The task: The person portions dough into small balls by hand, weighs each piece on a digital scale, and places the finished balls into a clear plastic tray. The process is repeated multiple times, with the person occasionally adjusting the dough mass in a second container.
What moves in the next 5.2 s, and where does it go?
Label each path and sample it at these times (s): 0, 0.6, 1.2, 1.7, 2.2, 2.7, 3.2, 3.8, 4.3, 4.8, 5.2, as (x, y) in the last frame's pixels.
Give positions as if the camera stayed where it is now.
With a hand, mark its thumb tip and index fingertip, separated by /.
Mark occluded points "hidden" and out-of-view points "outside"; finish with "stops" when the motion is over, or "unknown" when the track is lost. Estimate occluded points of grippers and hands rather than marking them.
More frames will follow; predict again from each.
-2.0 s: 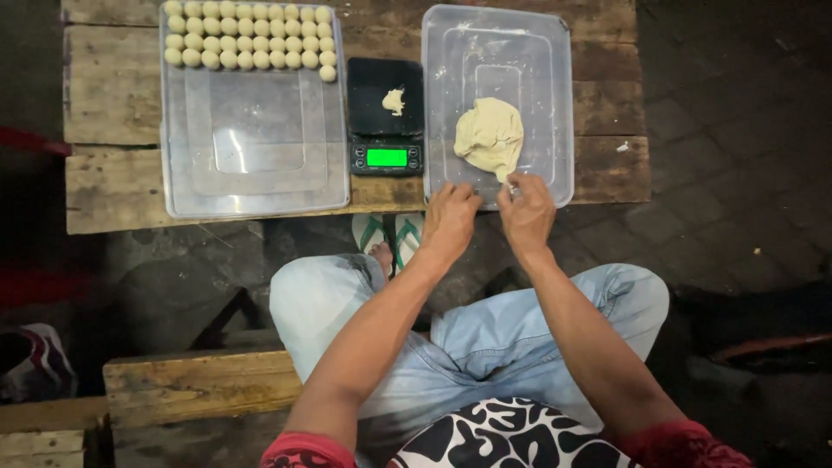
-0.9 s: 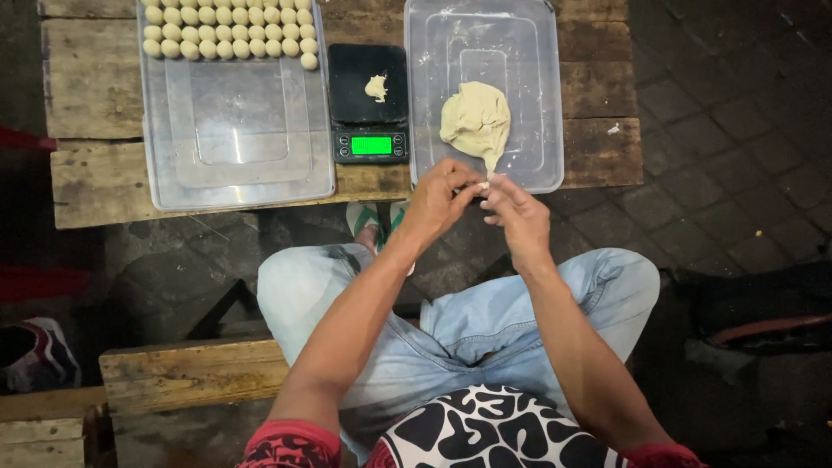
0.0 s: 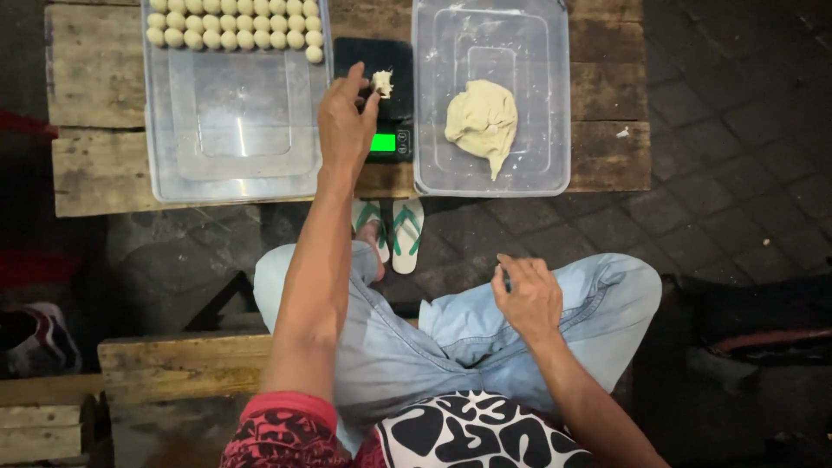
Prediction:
left hand: (372, 95)/(362, 68) (306, 136)/(320, 148) (295, 130)/(294, 127) (291, 123)/(294, 123) (295, 120)/(301, 119) (301, 122)/(307, 120) (312, 118)/(313, 121) (319, 123)/(319, 126) (442, 216)/(441, 218) (433, 228)/(430, 232) (433, 201)/(432, 206)
right hand: (500, 269)/(500, 258) (497, 269)/(495, 262) (465, 216)/(471, 218) (390, 104)/(399, 91) (382, 91)/(386, 89) (389, 93)/(380, 85) (436, 105)/(437, 97) (485, 162)/(483, 141) (477, 176)/(478, 169) (385, 80)/(395, 57) (376, 93)/(384, 86)

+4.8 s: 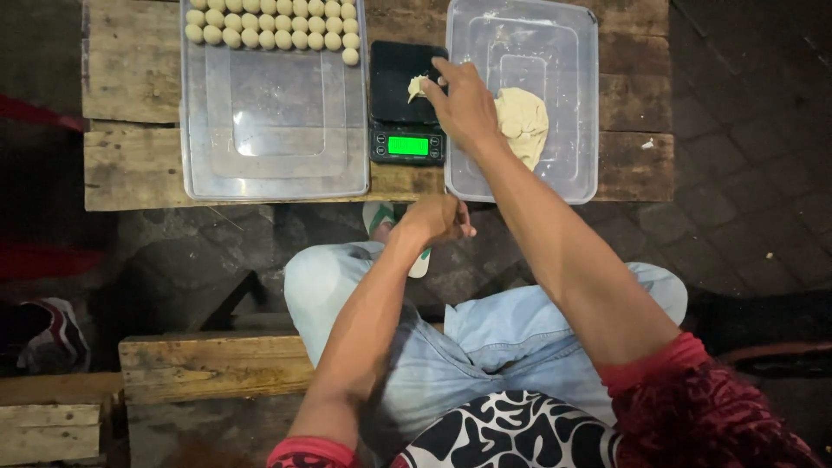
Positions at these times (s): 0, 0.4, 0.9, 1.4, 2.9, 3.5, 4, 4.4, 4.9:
small dough portion: (417, 87) (420, 89) (487, 197) (491, 245) (503, 232) (502, 228) (499, 229) (500, 233) (517, 217)
left hand: (465, 231)/(461, 235) (469, 204)/(467, 209) (482, 187)/(481, 179) (504, 250)/(497, 237) (510, 244)/(511, 232) (506, 239)/(499, 212) (499, 229)/(494, 222) (513, 236)/(510, 218) (519, 238)/(523, 218)
right hand: (427, 83)/(436, 61) (417, 95)/(426, 89) (493, 205)/(496, 192) (497, 261)/(502, 247) (509, 236)/(505, 233) (511, 237)/(510, 228) (505, 237)/(502, 232) (508, 229)/(503, 237) (523, 228)/(519, 219)

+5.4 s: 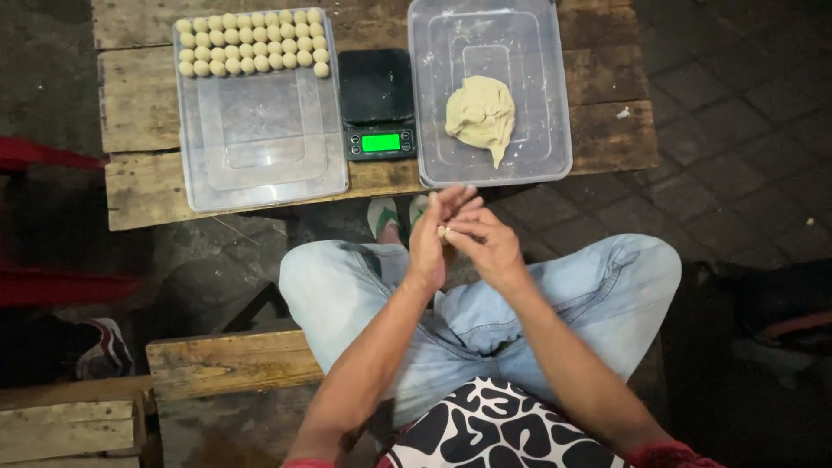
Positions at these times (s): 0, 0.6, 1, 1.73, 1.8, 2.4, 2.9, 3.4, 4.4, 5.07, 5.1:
small dough portion: (443, 231) hidden hidden hidden hidden hidden hidden hidden (457, 277) (306, 98) (304, 94)
left hand: (433, 197)/(457, 188) (424, 222)/(462, 197) (422, 273)/(450, 212) (430, 242)/(485, 196) (469, 278)/(480, 231) (437, 281)/(468, 209) (432, 295)/(459, 246) (399, 247)/(452, 199) (440, 251)/(456, 246) (316, 102)/(302, 87) (314, 99)/(300, 82)
right hand: (448, 233)/(452, 223) (419, 294)/(407, 234) (441, 337)/(429, 268) (443, 357)/(422, 296) (458, 321)/(436, 260) (457, 335)/(436, 271) (450, 261)/(465, 211) (448, 322)/(433, 268) (476, 267)/(468, 207) (539, 229)/(551, 205) (539, 229)/(550, 205)

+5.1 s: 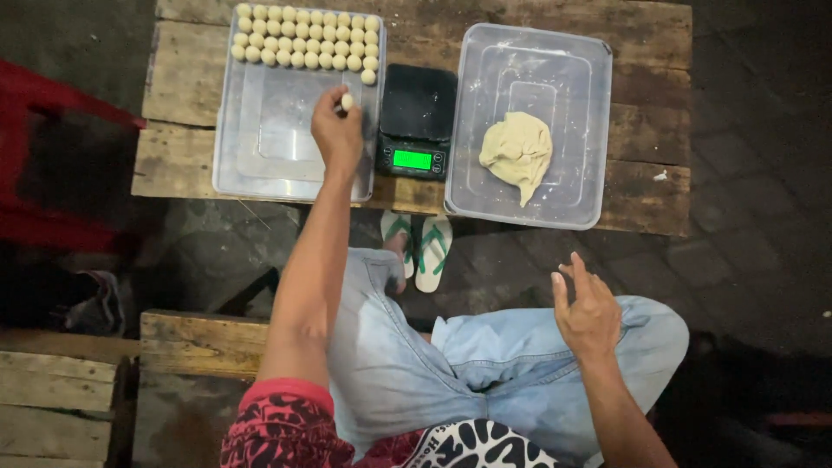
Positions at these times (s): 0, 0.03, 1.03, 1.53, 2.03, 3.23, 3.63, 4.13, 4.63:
small dough portion: (347, 101) (346, 98) hidden hidden (358, 76) stops
left hand: (357, 108)/(346, 90) (355, 105)/(345, 86) (357, 84)/(362, 66) (354, 78)/(359, 64) (397, 106)/(385, 76) (490, 219)/(498, 218) (492, 216)/(497, 215) (503, 207)/(504, 196) (498, 216)/(502, 199)
right hand: (555, 278)/(572, 256) (555, 278)/(571, 256) (555, 271)/(564, 257) (555, 271)/(563, 258) (557, 267)/(564, 256) (525, 194)/(537, 188) (522, 206)/(529, 201) (520, 210)/(520, 202) (507, 217)/(510, 204)

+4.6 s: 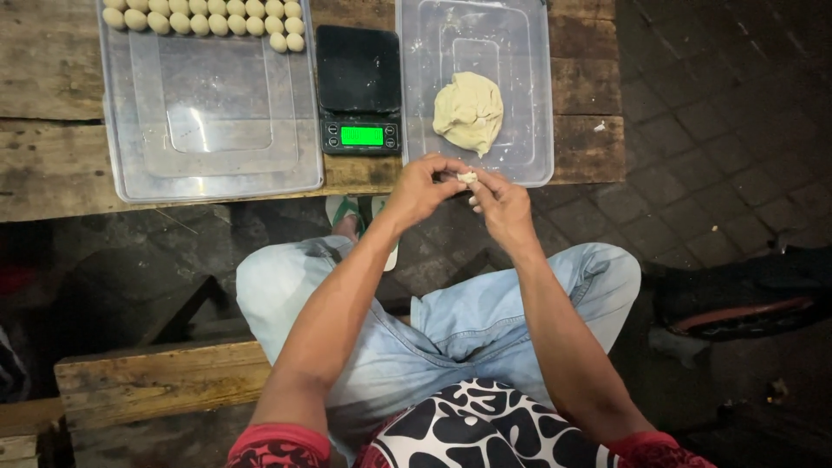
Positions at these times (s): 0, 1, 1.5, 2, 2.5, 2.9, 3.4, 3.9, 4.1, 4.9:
small dough portion: (467, 177) (374, 73) (360, 71) stops
left hand: (465, 184)/(467, 166) (368, 75)/(362, 69) (394, 109)/(404, 98) (476, 371)/(488, 357) (460, 258)/(457, 252) (419, 252)/(416, 246) (419, 252)/(415, 246) (421, 252)/(416, 245) (425, 251)/(418, 239) (417, 246)/(418, 245)
right hand: (474, 184)/(474, 170) (567, 228)/(568, 219) (561, 225)/(562, 217) (567, 229)/(570, 228) (525, 184)/(534, 179) (482, 147)/(493, 144) (488, 148)/(490, 145) (489, 147)/(494, 144) (493, 149)/(498, 146) (455, 119)/(462, 112)

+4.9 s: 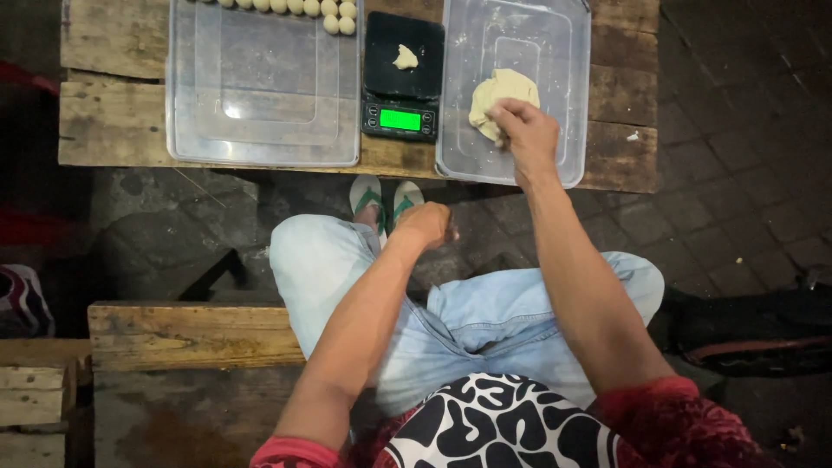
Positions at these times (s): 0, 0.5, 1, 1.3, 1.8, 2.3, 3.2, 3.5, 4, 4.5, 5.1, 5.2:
right hand: (495, 107)/(502, 102) (413, 56)/(412, 53) (437, 68)/(433, 42) (534, 148)/(533, 133) (553, 189)/(556, 183) (504, 149)/(510, 146) (408, 63)/(413, 56) (411, 62)/(411, 56) (425, 76)/(413, 56) (505, 104)/(504, 94) (518, 132)/(511, 116) (519, 142)/(512, 117)

